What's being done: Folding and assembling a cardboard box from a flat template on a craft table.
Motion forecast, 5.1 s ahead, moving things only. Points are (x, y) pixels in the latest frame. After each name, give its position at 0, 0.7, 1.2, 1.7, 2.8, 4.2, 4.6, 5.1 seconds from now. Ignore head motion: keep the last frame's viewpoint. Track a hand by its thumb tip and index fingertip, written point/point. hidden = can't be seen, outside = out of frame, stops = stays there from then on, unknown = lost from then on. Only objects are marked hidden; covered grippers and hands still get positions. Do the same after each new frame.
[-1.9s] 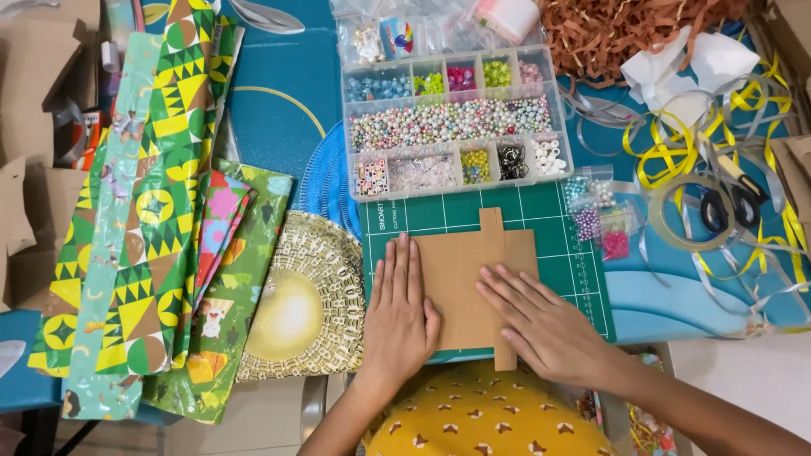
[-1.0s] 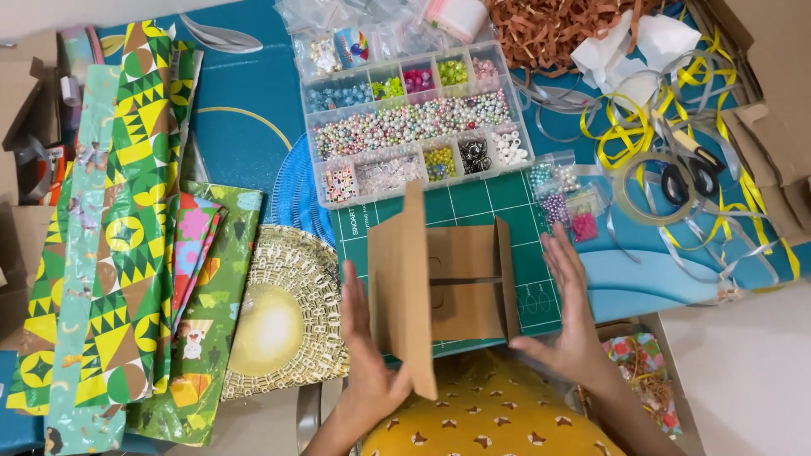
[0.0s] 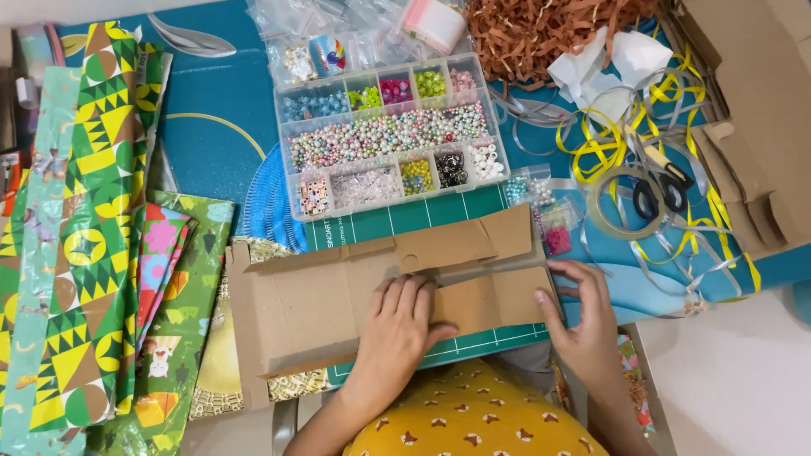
brown cardboard box template: (393, 289) (371, 277) (364, 276) (367, 276) (363, 276) (371, 278) stops
left hand: (461, 327)/(430, 286) (450, 337)/(467, 322) (457, 320)/(459, 305) (462, 324)/(482, 298) (484, 341)/(497, 298) (364, 341)/(340, 308) (350, 338)/(338, 335) (370, 331)/(365, 326)
right hand: (541, 295)/(550, 264) (507, 330)/(499, 313) (496, 324)/(488, 310) (490, 324)/(489, 319) (494, 324)/(497, 322) (479, 315)/(484, 306) (427, 325)/(424, 318) (426, 340)/(424, 339)

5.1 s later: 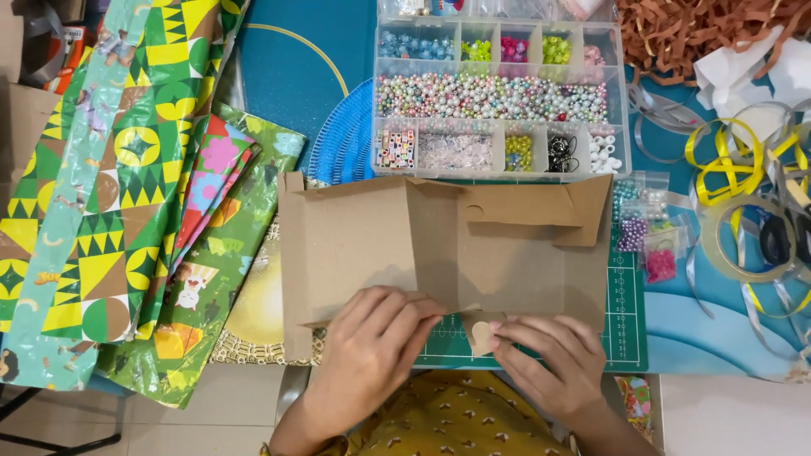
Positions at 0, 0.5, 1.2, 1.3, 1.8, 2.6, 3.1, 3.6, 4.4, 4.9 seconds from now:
brown cardboard box template: (446, 257) (471, 258) (473, 254) (473, 253) (480, 251) (489, 247) (490, 250) (494, 251) (488, 258) (495, 259)
left hand: (441, 318)/(437, 311) (473, 329)/(479, 307) (482, 335)/(494, 306) (490, 351)/(496, 304) (469, 325)/(486, 304) (478, 325)/(502, 298) (401, 374)/(388, 287) (399, 354)/(372, 300) (350, 329)/(354, 326) (357, 335)/(358, 331)
right hand: (491, 342)/(492, 341) (486, 332)/(487, 336) (488, 325)/(498, 334) (492, 323)/(500, 329) (495, 328)/(495, 324) (497, 317)/(502, 307) (495, 319)/(500, 314) (537, 315)/(510, 317) (399, 351)/(401, 350) (416, 361)/(412, 368)

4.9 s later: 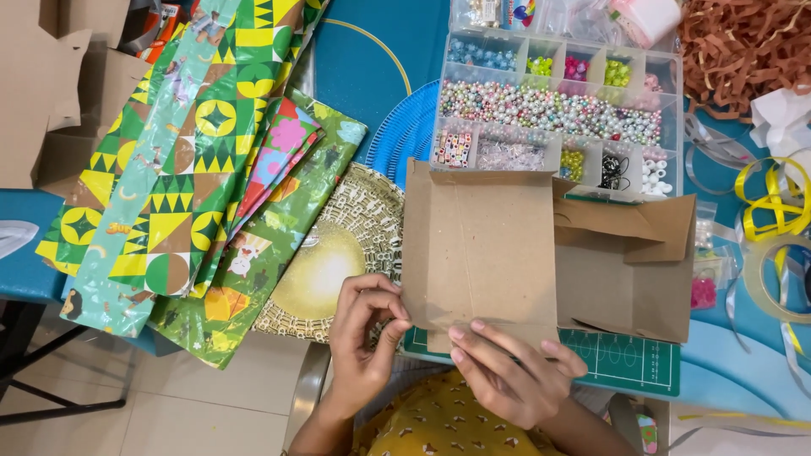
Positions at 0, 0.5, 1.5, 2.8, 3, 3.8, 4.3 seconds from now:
brown cardboard box template: (547, 260) (557, 257) (558, 259) (556, 260) (549, 257) (549, 241) (594, 219)
left hand: (404, 316)/(403, 314) (424, 319)/(429, 312) (442, 342)/(456, 317) (443, 338)/(440, 325) (442, 332)/(440, 324) (430, 277)/(440, 257) (569, 426)/(520, 304)
right hand: (458, 349)/(454, 354) (446, 344)/(445, 347) (449, 347)/(453, 353) (462, 350)/(459, 349) (471, 365)/(468, 357) (543, 151)/(556, 141) (678, 257)/(688, 226)

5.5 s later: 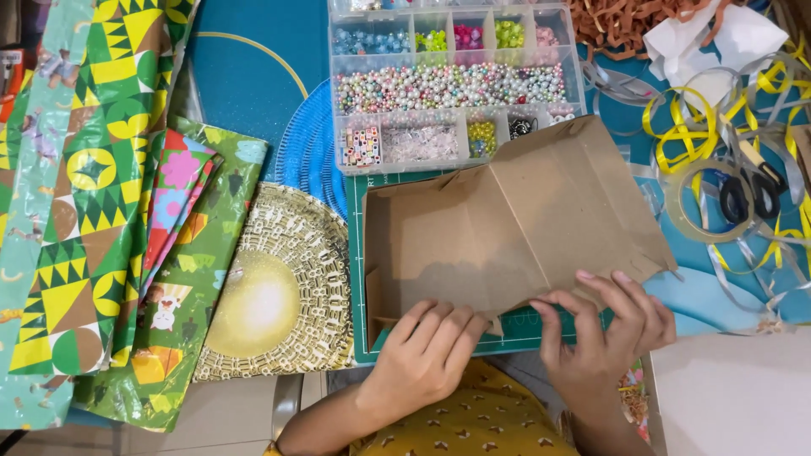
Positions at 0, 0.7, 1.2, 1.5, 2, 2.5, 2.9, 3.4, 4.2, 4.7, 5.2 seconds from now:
brown cardboard box template: (507, 228) (520, 228) (490, 229) (491, 230) (493, 230) (492, 229) (490, 230) (487, 227) (497, 239) stops
left hand: (479, 331)/(482, 317) (482, 357)/(482, 346) (482, 314)/(493, 296) (475, 314)/(497, 293) (471, 299)/(489, 302) (469, 297)/(482, 309) (472, 301)/(481, 311) (479, 309)/(497, 301) (476, 312)/(490, 297) (419, 337)/(411, 305) (389, 329)/(406, 308)
right hand: (535, 300)/(554, 301) (550, 285)/(563, 284) (511, 313)/(506, 295) (508, 318)/(508, 302) (503, 314)/(504, 314) (494, 324)/(498, 328) (493, 325)/(496, 332) (491, 329)/(502, 339) (482, 337)/(507, 310) (491, 325)/(505, 309) (424, 336)/(412, 318)

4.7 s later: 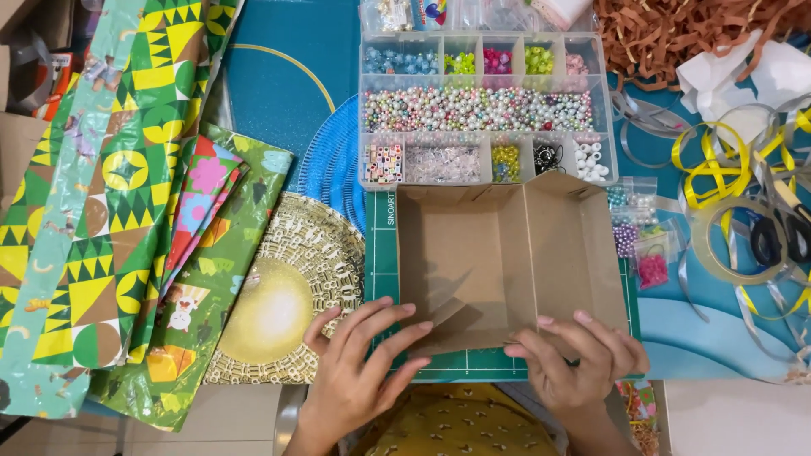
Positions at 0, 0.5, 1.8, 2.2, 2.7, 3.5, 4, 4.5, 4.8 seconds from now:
brown cardboard box template: (509, 263) (509, 266) (509, 266) (510, 267) (512, 267) (506, 263) (511, 259) (459, 268) (440, 270)
left hand: (430, 359)/(424, 326) (400, 350)/(419, 329) (401, 346)/(431, 326) (401, 344)/(435, 323) (402, 347)/(435, 326) (422, 338)/(428, 309) (422, 344)/(423, 328) (380, 353)/(367, 340) (521, 386)/(521, 357)
right hand: (503, 352)/(519, 335) (435, 358)/(424, 338) (423, 364)/(427, 362) (423, 366)/(425, 362) (421, 366)/(429, 366) (430, 344)/(443, 319) (445, 331)/(434, 332) (589, 366)/(552, 365) (566, 363)/(554, 346)

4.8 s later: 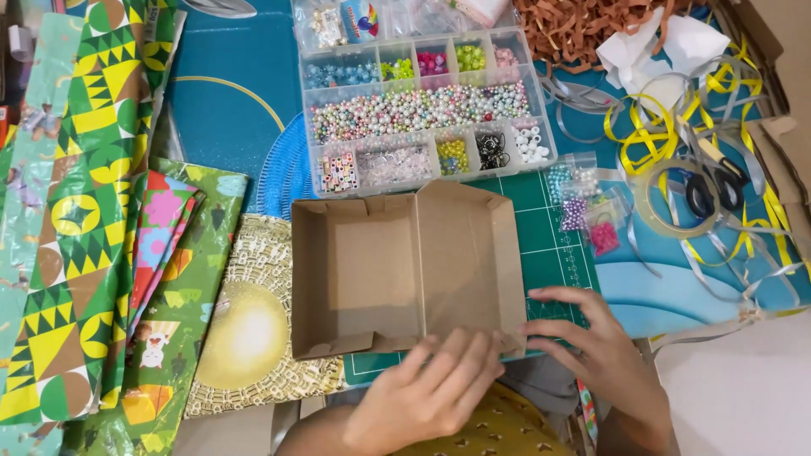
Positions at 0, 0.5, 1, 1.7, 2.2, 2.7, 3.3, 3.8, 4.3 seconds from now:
brown cardboard box template: (408, 269) (412, 264) (408, 259) (413, 254) (414, 253) (412, 253) (405, 254) stops
left hand: (496, 366)/(491, 338) (513, 349)/(511, 344) (510, 344)/(512, 331) (513, 335)/(521, 321) (517, 327)/(525, 319) (519, 319)/(515, 318) (511, 312)/(512, 316) (501, 305)/(518, 312) (512, 315)/(520, 316)
right hand: (539, 339)/(525, 326) (559, 309)/(550, 312) (531, 381)/(536, 323) (555, 311)/(535, 299) (560, 340)/(556, 326) (534, 332)/(546, 318) (531, 345)/(534, 336) (542, 342)/(535, 326) (537, 331)/(539, 322)

